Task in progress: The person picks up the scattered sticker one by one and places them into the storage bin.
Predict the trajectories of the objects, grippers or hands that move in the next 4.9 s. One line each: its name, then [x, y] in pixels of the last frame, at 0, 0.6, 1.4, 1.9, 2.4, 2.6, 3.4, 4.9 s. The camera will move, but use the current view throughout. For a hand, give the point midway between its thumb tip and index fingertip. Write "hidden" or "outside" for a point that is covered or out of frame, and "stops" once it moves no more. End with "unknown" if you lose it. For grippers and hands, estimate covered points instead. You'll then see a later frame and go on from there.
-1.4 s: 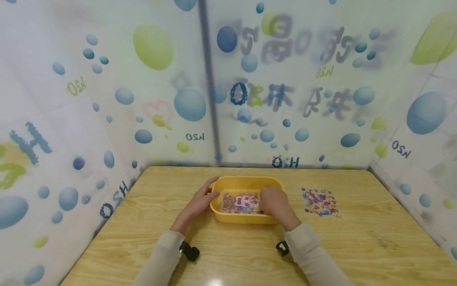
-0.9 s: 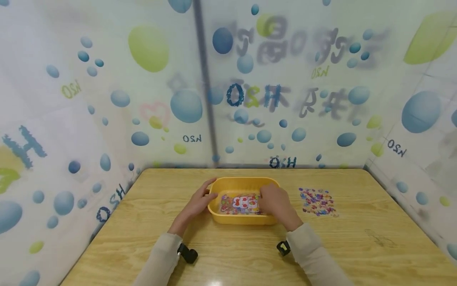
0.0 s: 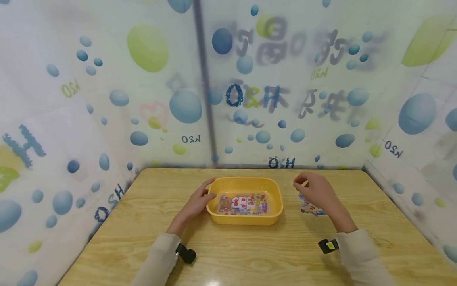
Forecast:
clear sticker sheet with small pink and purple cartoons: [311, 206] [311, 206] [315, 201] [315, 200] [316, 201] [316, 200] [315, 188] [305, 183]
right hand: [290, 185] [316, 192] [319, 199] [319, 201] [322, 198] [322, 196] [320, 181] [311, 178]

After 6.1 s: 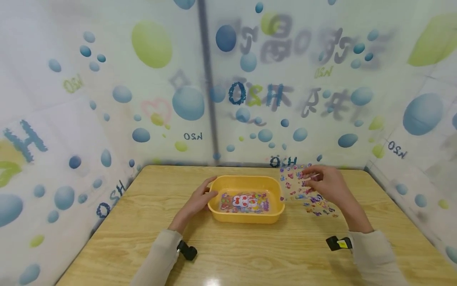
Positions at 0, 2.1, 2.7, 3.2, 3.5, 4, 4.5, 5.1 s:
clear sticker sheet with small pink and purple cartoons: [297, 183] [248, 201] stops
right hand: [300, 178] [252, 201] [252, 200] [258, 194] [277, 188] [303, 196] [313, 198] [322, 199]

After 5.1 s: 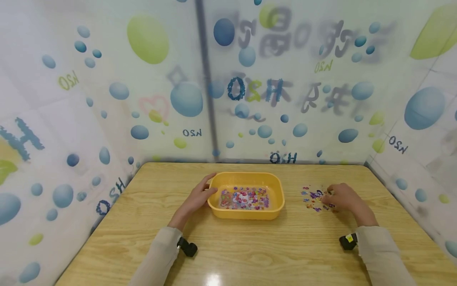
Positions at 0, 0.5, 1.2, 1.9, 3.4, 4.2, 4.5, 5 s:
clear sticker sheet with purple and yellow figure: [318, 199] [317, 198] [316, 198] [315, 196] [315, 184] [314, 184] [313, 184] [309, 186]
right hand: [322, 195] [322, 199] [323, 195] [322, 191] [321, 178] [320, 177] [319, 177] [315, 178]

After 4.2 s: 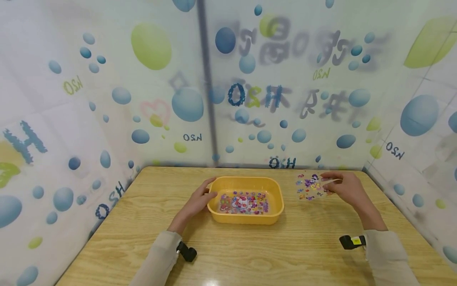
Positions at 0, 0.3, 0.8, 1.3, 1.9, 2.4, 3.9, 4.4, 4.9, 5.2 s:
clear sticker sheet with purple and yellow figure: [313, 187] [313, 187] [309, 190] [307, 192] [308, 192] [308, 191] [304, 196] [302, 200] stops
right hand: [319, 181] [318, 181] [314, 182] [311, 184] [312, 183] [312, 183] [307, 187] [305, 189] stops

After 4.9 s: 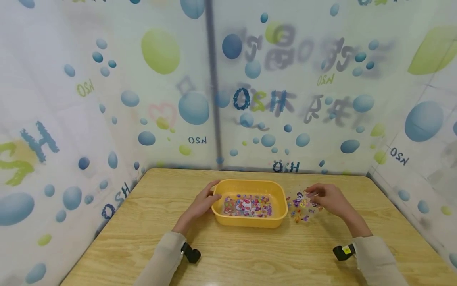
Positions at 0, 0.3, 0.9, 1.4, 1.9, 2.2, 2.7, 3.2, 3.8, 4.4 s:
clear sticker sheet with purple and yellow figure: [303, 206] [304, 204] [306, 203] [309, 197] [313, 194] [314, 190] [303, 186] [267, 190] [251, 201] hidden
right hand: [306, 194] [307, 193] [310, 191] [314, 187] [319, 182] [321, 179] [308, 175] [268, 181] [250, 191] unknown

